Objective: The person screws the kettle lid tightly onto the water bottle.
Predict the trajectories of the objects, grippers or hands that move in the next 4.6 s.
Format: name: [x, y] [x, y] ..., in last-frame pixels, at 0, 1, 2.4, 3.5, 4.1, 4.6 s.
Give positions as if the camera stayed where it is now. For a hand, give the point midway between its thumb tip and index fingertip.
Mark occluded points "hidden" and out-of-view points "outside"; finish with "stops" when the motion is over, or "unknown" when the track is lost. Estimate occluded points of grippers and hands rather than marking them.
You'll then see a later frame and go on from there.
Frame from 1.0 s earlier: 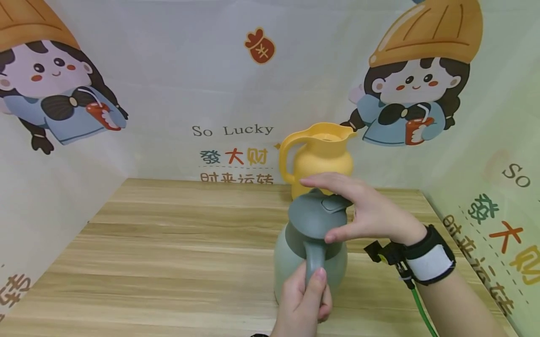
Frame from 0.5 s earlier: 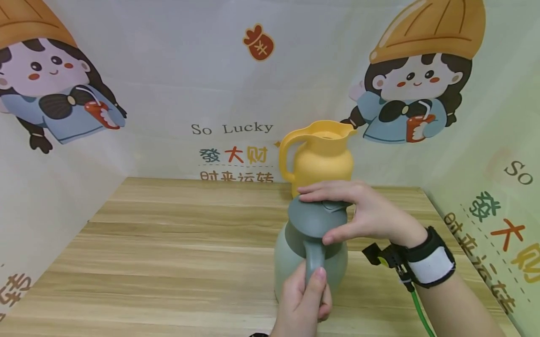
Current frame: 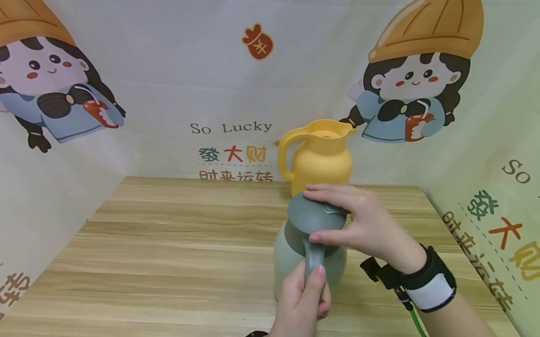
right hand: [299, 214] [302, 211] [302, 217] [297, 214] [300, 219] [310, 216]

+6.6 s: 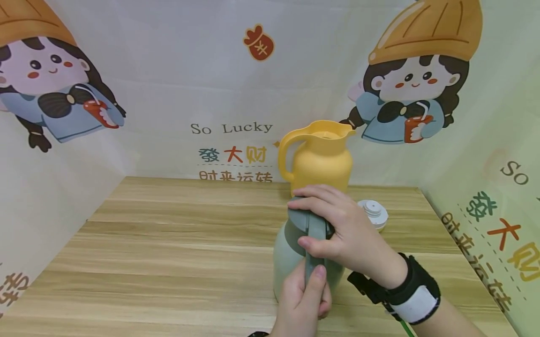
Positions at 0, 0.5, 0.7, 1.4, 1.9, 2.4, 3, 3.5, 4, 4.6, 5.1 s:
pale green thermos jug: [310, 254] [309, 254] [309, 253] [310, 253] [311, 253] [310, 253] [310, 254] [310, 254] [308, 251] [282, 225] [247, 190]
gray-green lid with lever: [316, 215] [316, 215] [317, 214] [316, 213] [316, 213] [316, 213] [315, 212] [315, 213] [312, 209] [285, 179] [248, 147]
left hand: [314, 270] [313, 270] [314, 271] [314, 271] [313, 271] [314, 271] [314, 271] [315, 271] [309, 266] [279, 236] [232, 200]
right hand: [285, 219] [285, 219] [286, 218] [339, 195] [329, 242] [318, 262] [313, 263] [312, 262] [309, 261] [286, 231] [252, 203]

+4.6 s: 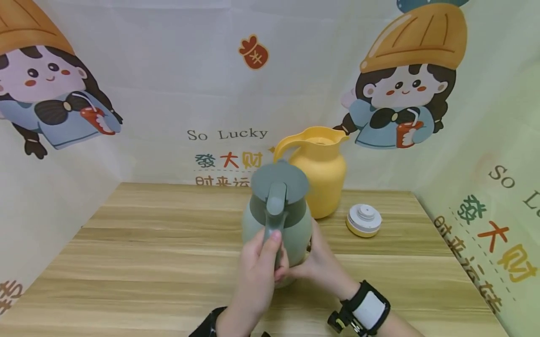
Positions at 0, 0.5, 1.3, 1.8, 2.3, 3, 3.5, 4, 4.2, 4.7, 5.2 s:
pale green thermos jug: [277, 228] [242, 194] [228, 184] stops
gray-green lid with lever: [279, 183] [243, 152] [219, 143] stops
left hand: [273, 239] [227, 204] [209, 182] [211, 179] [214, 176] [209, 174] unknown
right hand: [281, 235] [248, 207] [230, 188] [232, 190] [235, 191] [235, 190] [236, 190] [237, 191] [240, 192] [246, 208] [270, 222]

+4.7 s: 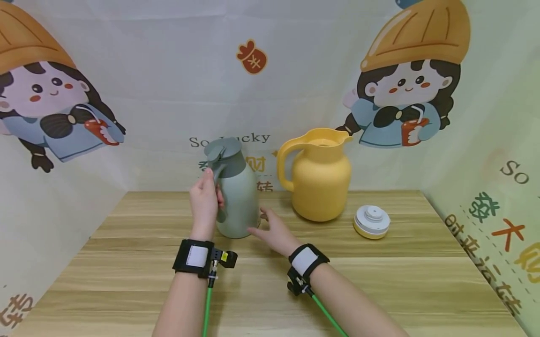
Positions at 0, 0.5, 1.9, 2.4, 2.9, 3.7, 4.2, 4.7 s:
yellow thermos jug: [320, 177] [320, 177] [320, 177] [316, 178] [315, 181] [313, 184] [309, 184] [306, 199]
left hand: [212, 180] [208, 176] [276, 148] [279, 156] [287, 166] [295, 174] [295, 176] [298, 192]
right hand: [250, 213] [275, 227] [332, 178] [324, 181] [321, 181] [319, 183] [317, 182] [318, 196]

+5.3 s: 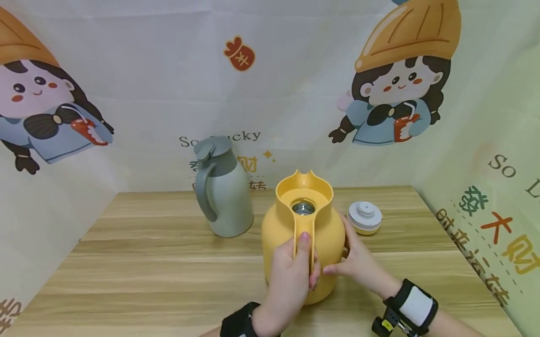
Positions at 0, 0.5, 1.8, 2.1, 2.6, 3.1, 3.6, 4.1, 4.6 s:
yellow thermos jug: [303, 240] [302, 249] stops
left hand: [303, 240] [303, 258] [307, 266] stops
right hand: [316, 232] [316, 242] stops

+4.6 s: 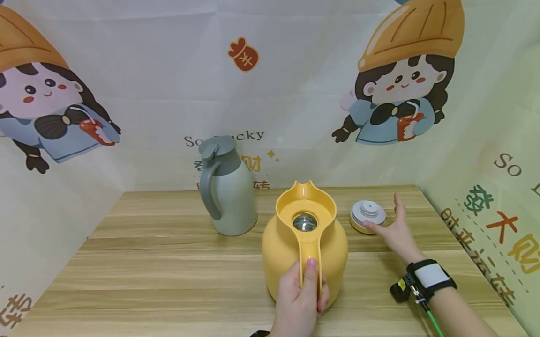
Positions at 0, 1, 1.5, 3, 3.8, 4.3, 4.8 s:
white and yellow lid: [367, 216] [367, 216] [367, 216] [365, 199] [359, 173] [345, 169] [318, 177]
right hand: [367, 204] [359, 209] [356, 212] [353, 196] [349, 175] [338, 174] [321, 180]

